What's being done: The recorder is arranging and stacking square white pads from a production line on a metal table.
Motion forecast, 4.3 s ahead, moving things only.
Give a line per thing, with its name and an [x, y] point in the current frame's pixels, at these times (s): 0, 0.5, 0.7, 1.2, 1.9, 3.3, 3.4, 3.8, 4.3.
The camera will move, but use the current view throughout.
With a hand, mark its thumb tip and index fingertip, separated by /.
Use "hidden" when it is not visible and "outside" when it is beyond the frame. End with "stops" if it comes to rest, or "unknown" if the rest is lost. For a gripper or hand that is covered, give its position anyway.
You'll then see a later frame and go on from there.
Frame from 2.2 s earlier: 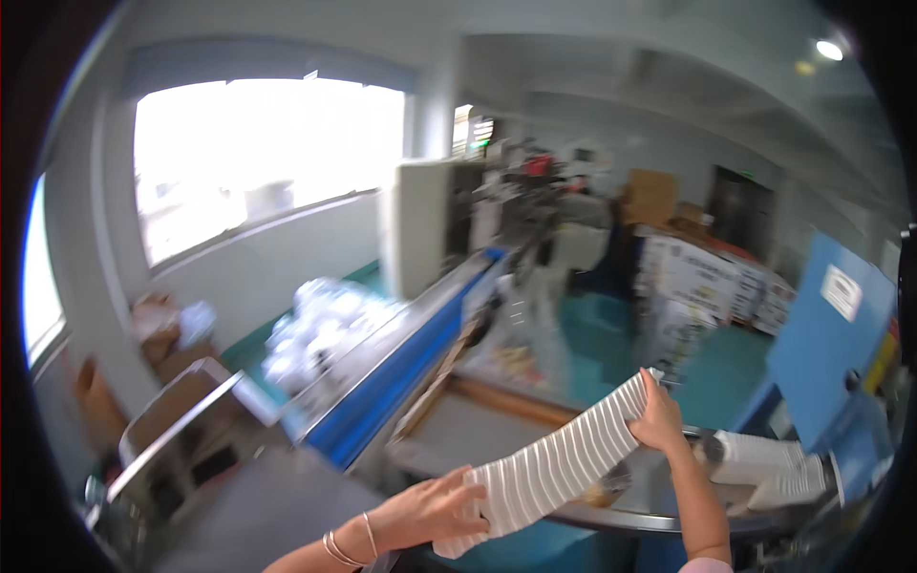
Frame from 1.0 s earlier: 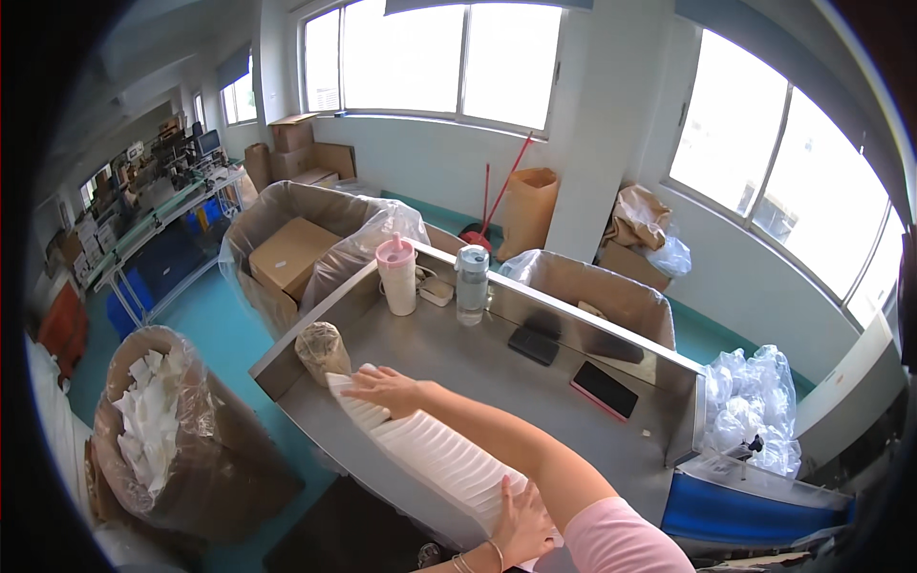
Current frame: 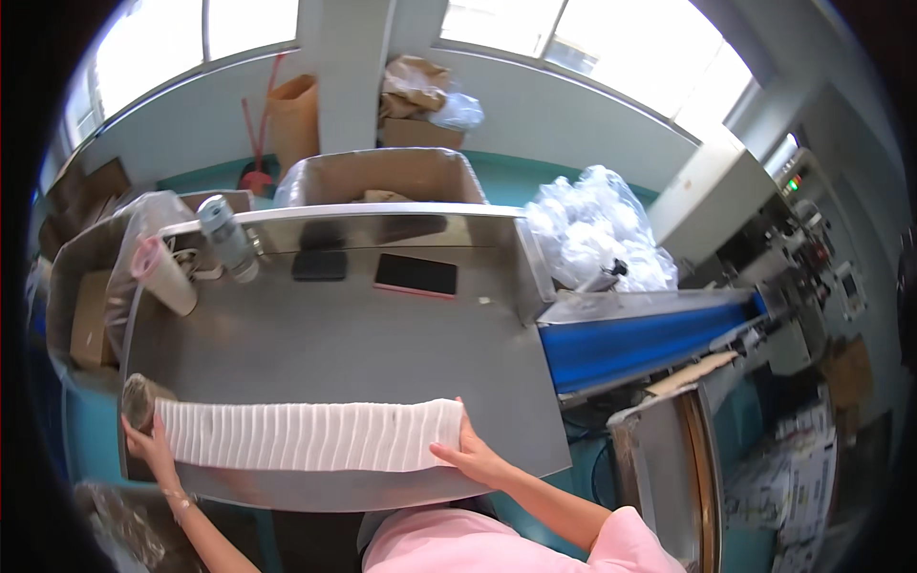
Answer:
long stack of white pads: [308, 437] [369, 430] [400, 431] [389, 434] [395, 435] [407, 429] [405, 430] [410, 428] [416, 427]
square white pad: hidden hidden hidden hidden hidden hidden [563, 376] [610, 331] [610, 331]
left hand: [153, 417]/[126, 413] [289, 447]/[245, 399] [321, 444]/[279, 396] [223, 413]/[216, 385] [245, 413]/[237, 387] [276, 406]/[259, 378] [278, 406]/[259, 378] [288, 410]/[269, 378] [299, 409]/[278, 376]
right hand: [436, 446]/[461, 404] [477, 421]/[493, 393] [514, 414]/[520, 395] [537, 402]/[521, 397] [534, 403]/[522, 400] [540, 400]/[528, 391] [580, 377]/[568, 368] [534, 401]/[526, 392] [535, 406]/[529, 399]

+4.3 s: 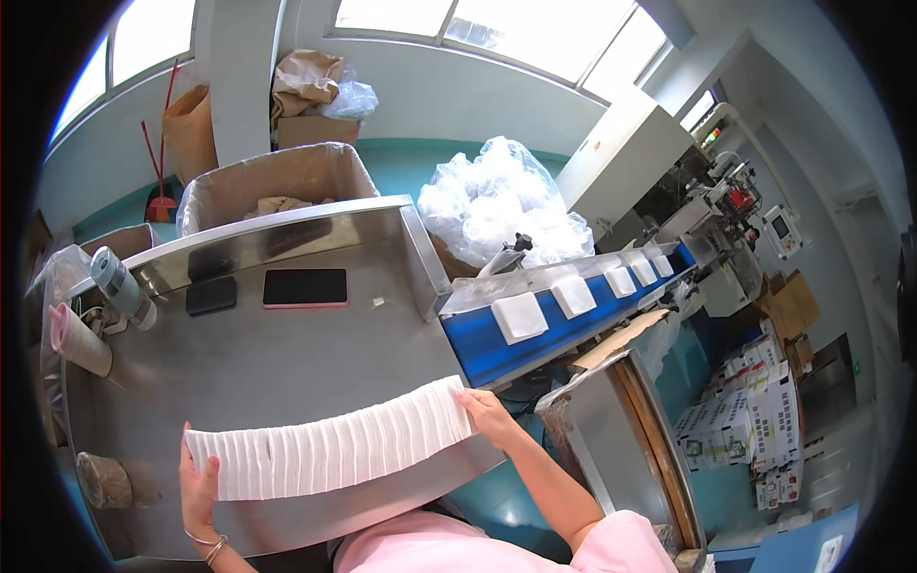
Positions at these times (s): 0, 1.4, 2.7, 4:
long stack of white pads: [332, 451] [336, 453] [344, 449] [355, 448]
left hand: [218, 456]/[195, 423] [237, 459]/[210, 423] [263, 462]/[226, 419] [296, 469]/[252, 422]

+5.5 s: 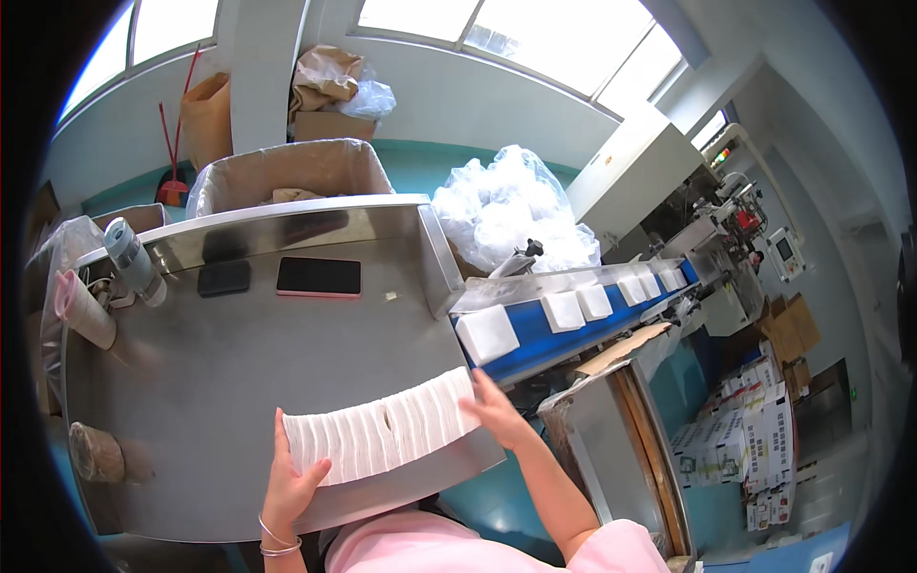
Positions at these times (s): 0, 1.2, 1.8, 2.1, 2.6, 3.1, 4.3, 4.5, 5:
long stack of white pads: [380, 435] [392, 434] [395, 434] [396, 432] [400, 431] [400, 429] [398, 423] [391, 425] [408, 419]
square white pad: hidden hidden hidden hidden hidden hidden hidden [468, 360] [578, 296]
left hand: [332, 463]/[286, 409] [351, 464]/[303, 412] [361, 471]/[312, 415] [368, 469]/[320, 413] [376, 469]/[330, 413] [383, 469]/[337, 411] [426, 471]/[442, 415] [429, 459]/[444, 419] [438, 452]/[447, 405]
right hand: [476, 390]/[473, 375] [484, 377]/[475, 370] [468, 388]/[461, 381] [462, 396]/[451, 386] [452, 407]/[443, 399] [452, 408]/[446, 390] [444, 418]/[446, 395] [491, 377]/[483, 371] [454, 404]/[446, 390]

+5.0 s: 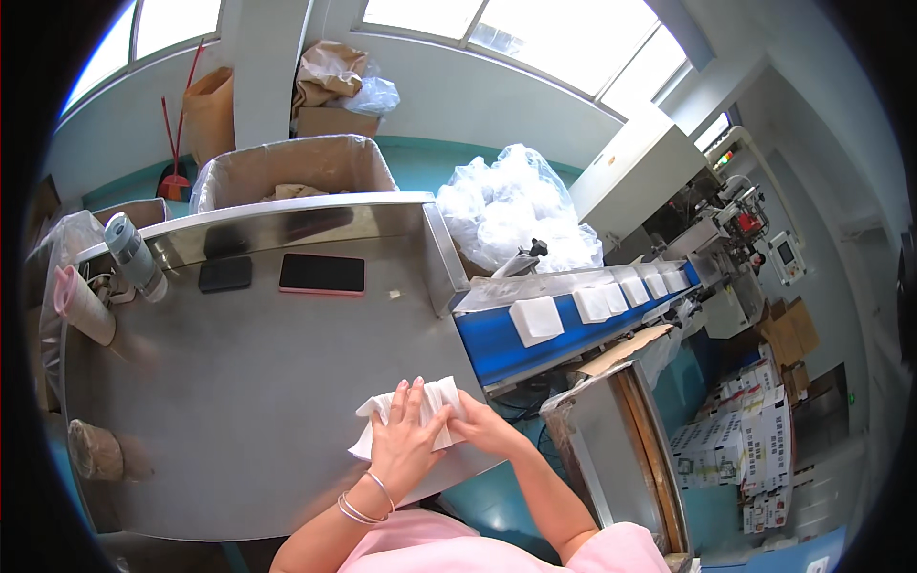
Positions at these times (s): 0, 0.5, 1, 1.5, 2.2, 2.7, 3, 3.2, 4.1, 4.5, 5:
long stack of white pads: [410, 418] [413, 418] [413, 416] [415, 418] [417, 422] [423, 421] [424, 425] [435, 429] [544, 338] [544, 338] hidden
square white pad: hidden hidden hidden [483, 362] [576, 304] [576, 304] [576, 304] [576, 304] [576, 304] hidden hidden
square white pad: hidden hidden hidden hidden [482, 354] [542, 314] [542, 314] [542, 314] [542, 314] hidden hidden
right hand: [456, 404]/[448, 390] [449, 416]/[447, 397] [456, 405]/[453, 385] [493, 375]/[484, 369] [489, 382]/[483, 374] [449, 414]/[440, 398] [469, 397]/[459, 388] [451, 427]/[451, 399] [569, 480]/[575, 466] outside outside

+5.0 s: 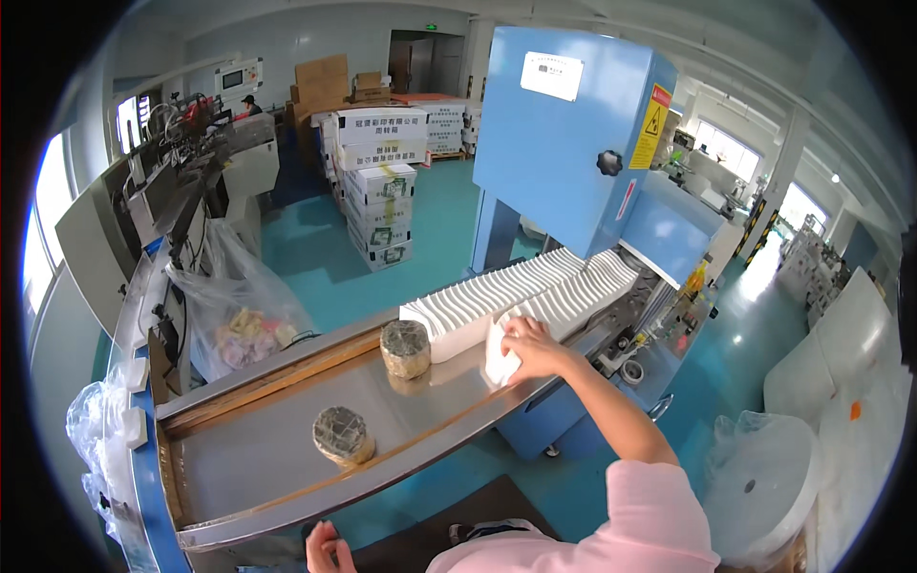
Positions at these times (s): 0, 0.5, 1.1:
tape-wrapped cylindrical weight: [344, 437] [390, 420] [449, 386]
left hand: [349, 542]/[322, 522] [413, 443]/[392, 397] [471, 410]/[455, 366]
right hand: [512, 380]/[508, 350] [506, 393]/[512, 375] [534, 361]/[526, 352]

